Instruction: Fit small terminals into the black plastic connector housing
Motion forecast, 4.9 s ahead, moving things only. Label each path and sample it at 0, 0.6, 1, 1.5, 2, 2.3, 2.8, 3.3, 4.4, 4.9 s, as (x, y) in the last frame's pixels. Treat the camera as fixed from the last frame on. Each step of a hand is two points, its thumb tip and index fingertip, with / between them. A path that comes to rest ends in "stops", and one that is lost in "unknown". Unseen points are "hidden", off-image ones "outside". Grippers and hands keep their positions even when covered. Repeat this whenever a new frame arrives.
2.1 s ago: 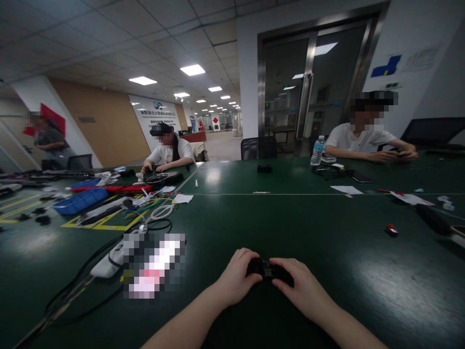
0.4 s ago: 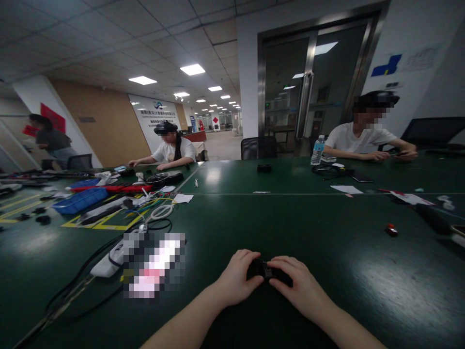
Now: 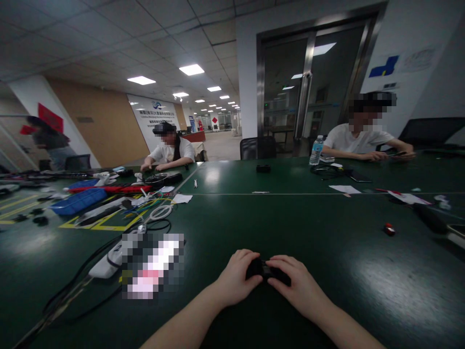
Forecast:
small gray terminal: (267, 269) (267, 269) (267, 270) (267, 269) (267, 273) (267, 273) (267, 273) (268, 268) (292, 242) (302, 239)
right hand: (271, 280)/(265, 265) (270, 277)/(265, 264) (271, 277)/(265, 267) (271, 278)/(264, 262) (270, 280)/(264, 270) (269, 280)/(264, 269) (270, 280)/(264, 270) (271, 275)/(266, 266) (296, 248)/(292, 237) (307, 238)/(300, 234)

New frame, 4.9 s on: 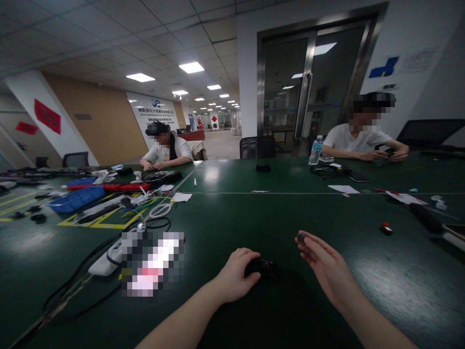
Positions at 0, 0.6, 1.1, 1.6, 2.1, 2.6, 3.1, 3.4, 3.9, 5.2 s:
small gray terminal: (301, 238) (303, 237) (299, 237) (300, 237) (297, 238) (275, 252) (266, 269) stops
right hand: (305, 237)/(299, 233) (306, 235)/(303, 232) (301, 238)/(299, 235) (304, 237)/(300, 234) (300, 240)/(298, 235) (278, 258)/(275, 248) (269, 275)/(261, 266) (269, 279)/(261, 272) stops

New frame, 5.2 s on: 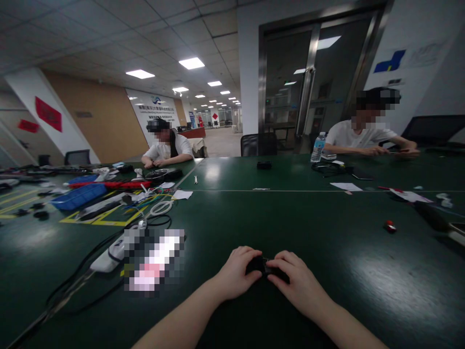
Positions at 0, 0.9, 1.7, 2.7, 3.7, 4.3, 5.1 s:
small gray terminal: (267, 269) (268, 268) (268, 266) (268, 263) stops
left hand: (260, 276)/(264, 255) (259, 276)/(264, 255) (262, 279)/(263, 252) (258, 264)/(263, 252) (262, 270)/(261, 249) (264, 276)/(261, 250) (261, 272)/(261, 251)
right hand: (272, 277)/(265, 268) (273, 279)/(266, 261) (273, 279)/(266, 258) (273, 275)/(268, 256) (271, 271)/(268, 253) (271, 269)/(270, 249) (273, 257)/(269, 247)

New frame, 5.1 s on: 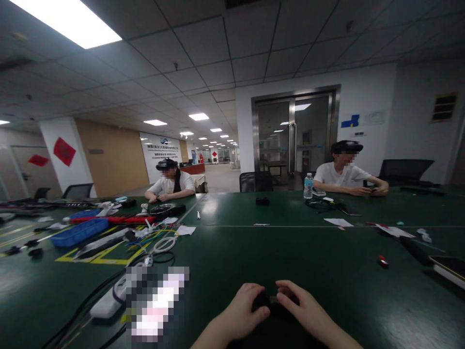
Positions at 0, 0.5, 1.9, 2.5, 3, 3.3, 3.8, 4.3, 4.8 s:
small gray terminal: (273, 300) (274, 300) (275, 304) (276, 307) (283, 287) (289, 279) (299, 270) (304, 265) (306, 264)
right hand: (278, 294)/(274, 285) (281, 309)/(275, 288) (278, 313)/(271, 299) (279, 317)/(272, 306) (284, 292)/(281, 285) (291, 281)/(287, 271) (301, 269)/(299, 265) (307, 264)/(304, 262) (308, 266)/(306, 263)

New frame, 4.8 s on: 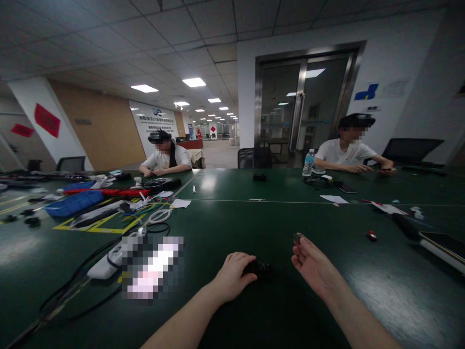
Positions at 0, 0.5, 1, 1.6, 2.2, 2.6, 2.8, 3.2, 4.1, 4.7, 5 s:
small gray terminal: (297, 238) (290, 239) (267, 261) (263, 273) stops
right hand: (299, 239)/(298, 236) (293, 242)/(293, 234) (270, 267)/(266, 258) (266, 280)/(260, 272) (266, 282)/(258, 268) (265, 281)/(259, 271) (266, 283)/(259, 265) (269, 281)/(262, 261) (266, 279)/(261, 269) stops

